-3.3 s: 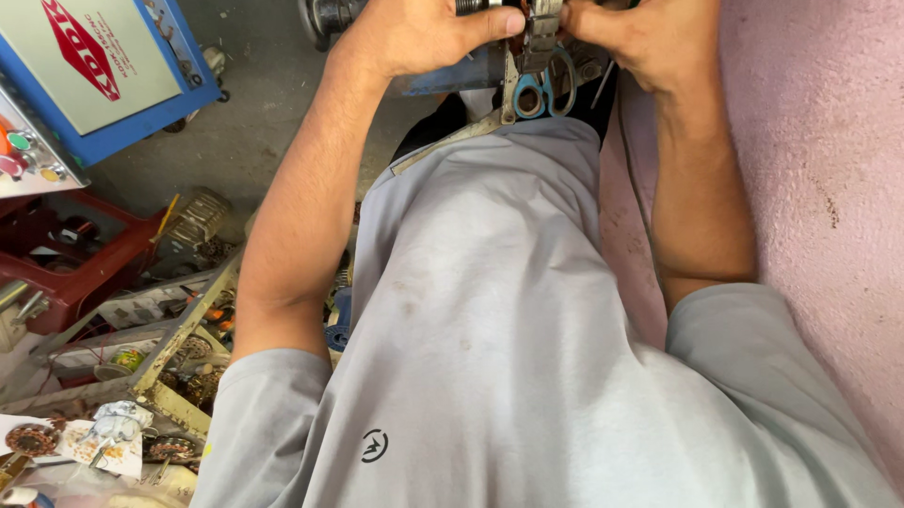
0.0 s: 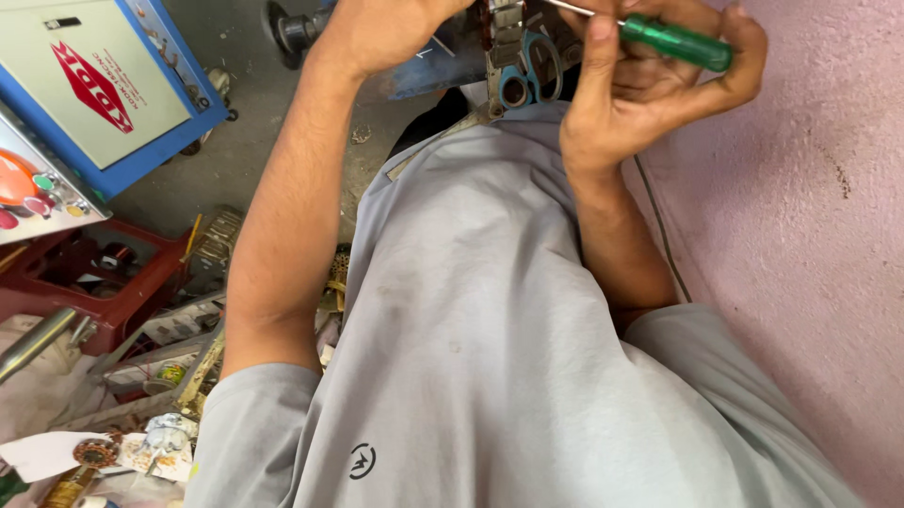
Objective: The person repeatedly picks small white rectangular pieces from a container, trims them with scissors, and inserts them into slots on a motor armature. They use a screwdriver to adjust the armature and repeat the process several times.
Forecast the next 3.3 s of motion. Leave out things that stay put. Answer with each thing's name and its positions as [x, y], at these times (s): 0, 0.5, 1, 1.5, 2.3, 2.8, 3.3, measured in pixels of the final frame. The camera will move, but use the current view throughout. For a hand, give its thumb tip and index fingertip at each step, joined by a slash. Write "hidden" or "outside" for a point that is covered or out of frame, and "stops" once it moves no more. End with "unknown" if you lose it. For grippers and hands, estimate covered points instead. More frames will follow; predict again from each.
green-handled screwdriver: [643, 31] [642, 24] outside outside outside outside hidden
copper-wound motor armature: hidden [509, 34] [508, 28] [507, 21] [531, 15] stops
right hand: [605, 22]/[746, 18] [598, 20]/[695, 25] [562, 4]/outside outside outside outside unknown

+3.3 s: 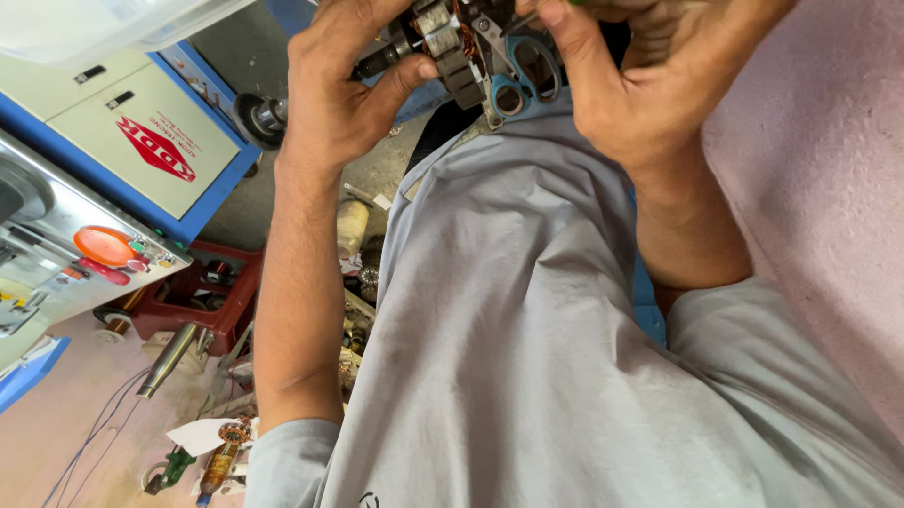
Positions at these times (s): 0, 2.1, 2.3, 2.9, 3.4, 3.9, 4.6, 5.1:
green-handled screwdriver: hidden hidden hidden [515, 11] [535, 39] [568, 88] hidden hidden
copper-wound motor armature: [451, 51] [459, 62] [455, 62] [466, 61] [458, 79] outside stops
left hand: [441, 69]/outside [435, 52]/outside [437, 61]/outside [438, 68]/outside [435, 69]/outside [413, 185]/[358, 146] [559, 485]/[558, 391] [551, 496]/[577, 402]

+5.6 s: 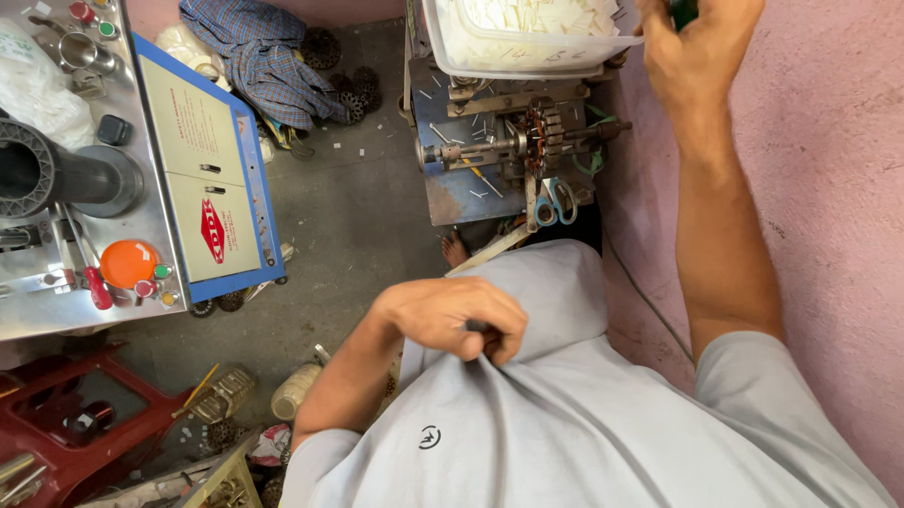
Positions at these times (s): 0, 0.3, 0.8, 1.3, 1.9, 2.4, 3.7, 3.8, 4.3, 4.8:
green-handled screwdriver: [682, 14] [633, 145] [562, 241] [567, 223] [584, 158] [594, 177] [547, 249] [534, 251] stops
blue-handled scissors: [547, 189] [547, 189] [547, 189] [547, 189] [547, 189] [547, 189] [507, 213] [490, 217] stops
small white rectangular piece: hidden [575, 128] [519, 237] [520, 228] [514, 201] [489, 185] [431, 148] [424, 144] [414, 146] [416, 151]
left hand: [493, 357]/[502, 359] [396, 378]/[471, 374] [517, 248]/[505, 224] [515, 225]/[517, 210] [510, 200]/[503, 181] [483, 185]/[482, 168] [431, 157]/[423, 137] [423, 152]/[413, 134] [416, 151]/[406, 135] [417, 154]/[409, 140]
right hand: outside [592, 130]/[595, 122] [521, 244]/[526, 235] [535, 224]/[537, 218] [544, 153]/[548, 148] [570, 183]/[581, 172] [516, 273]/[509, 248] [499, 270]/[497, 250] [491, 265]/[490, 239] [495, 269]/[493, 247]

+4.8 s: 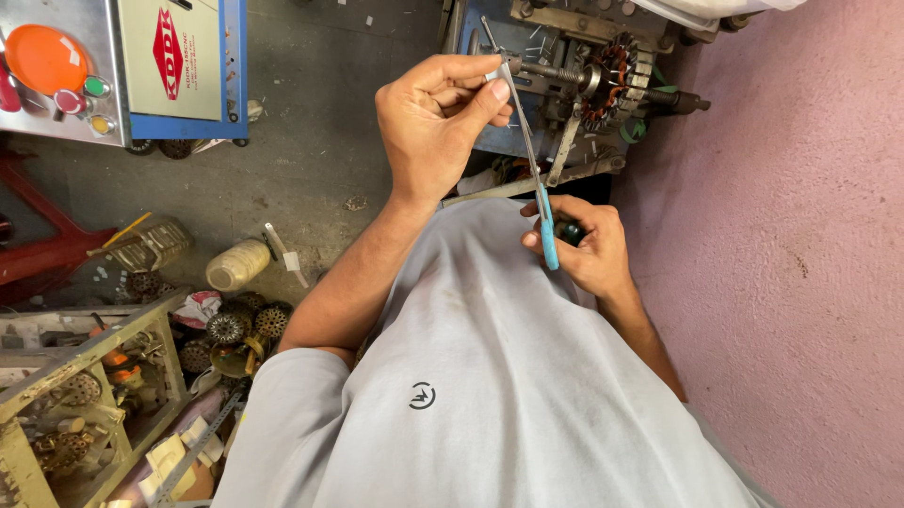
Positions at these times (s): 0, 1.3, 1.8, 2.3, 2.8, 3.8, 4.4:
green-handled screwdriver: [569, 231] [582, 225] [599, 223] [580, 225] [578, 227] [635, 209] [611, 208]
blue-handled scissors: [537, 178] [550, 170] [571, 166] [547, 170] [547, 174] [581, 161] [588, 136]
small white rectangular piece: [500, 75] [512, 67] [505, 68] [515, 54] [512, 57] [568, 163] [574, 182]
left hand: [499, 80]/[496, 57] [513, 72]/[511, 53] [505, 71]/[508, 54] [509, 61]/[508, 47] [508, 65]/[506, 50] [555, 154]/[558, 146] [566, 181]/[570, 174]
right hand: [524, 240]/[528, 215] [534, 231]/[542, 201] [547, 224]/[555, 200] [534, 233]/[538, 207] [531, 233]/[538, 206] [587, 182]/[601, 154] [575, 185]/[587, 179]

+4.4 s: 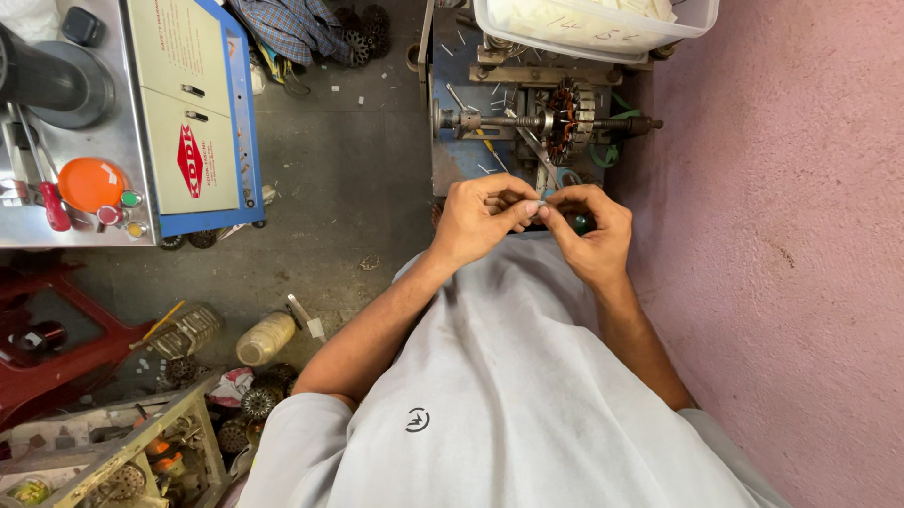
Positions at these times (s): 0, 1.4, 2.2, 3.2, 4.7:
green-handled screwdriver: [579, 222] [588, 222] [591, 234] [598, 225] [611, 192]
copper-wound motor armature: [571, 120] [571, 120] [571, 120] [571, 120] [589, 127]
small white rectangular piece: [541, 203] [547, 198] [548, 206] [563, 203] [586, 148]
left hand: [533, 204]/[536, 197] [538, 199]/[543, 194] [541, 208]/[546, 194] [554, 205]/[558, 193] [568, 145]/[593, 118]
right hand: [542, 206]/[551, 199] [544, 205]/[555, 196] [553, 209]/[561, 199] [559, 208]/[566, 192] [584, 159]/[598, 149]

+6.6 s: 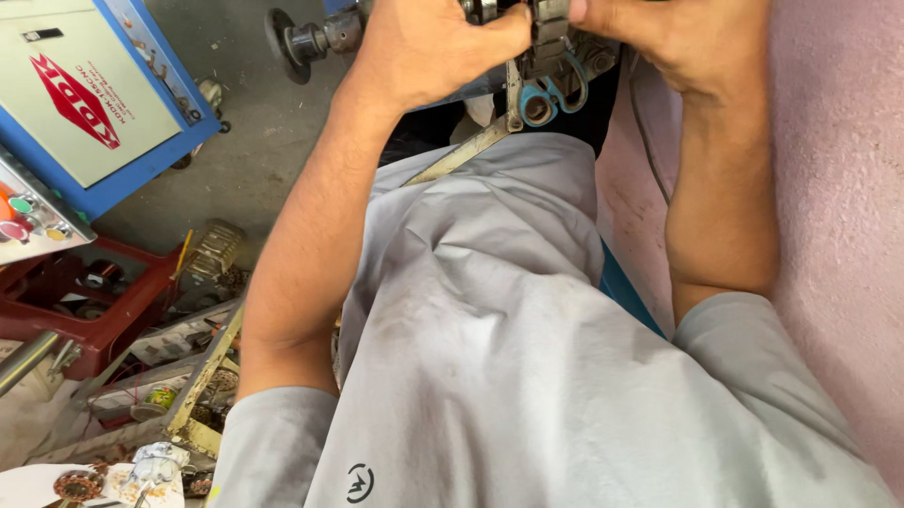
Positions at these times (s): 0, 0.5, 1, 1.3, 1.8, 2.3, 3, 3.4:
green-handled screwdriver: hidden hidden hidden [647, 29] [623, 34] [613, 28] [663, 114] [656, 158]
copper-wound motor armature: [547, 28] [549, 31] [548, 31] [551, 22] [543, 25] [538, 19] [528, 42] [528, 42]
small white rectangular piece: hidden hidden hidden hidden hidden hidden [588, 98] [571, 105]

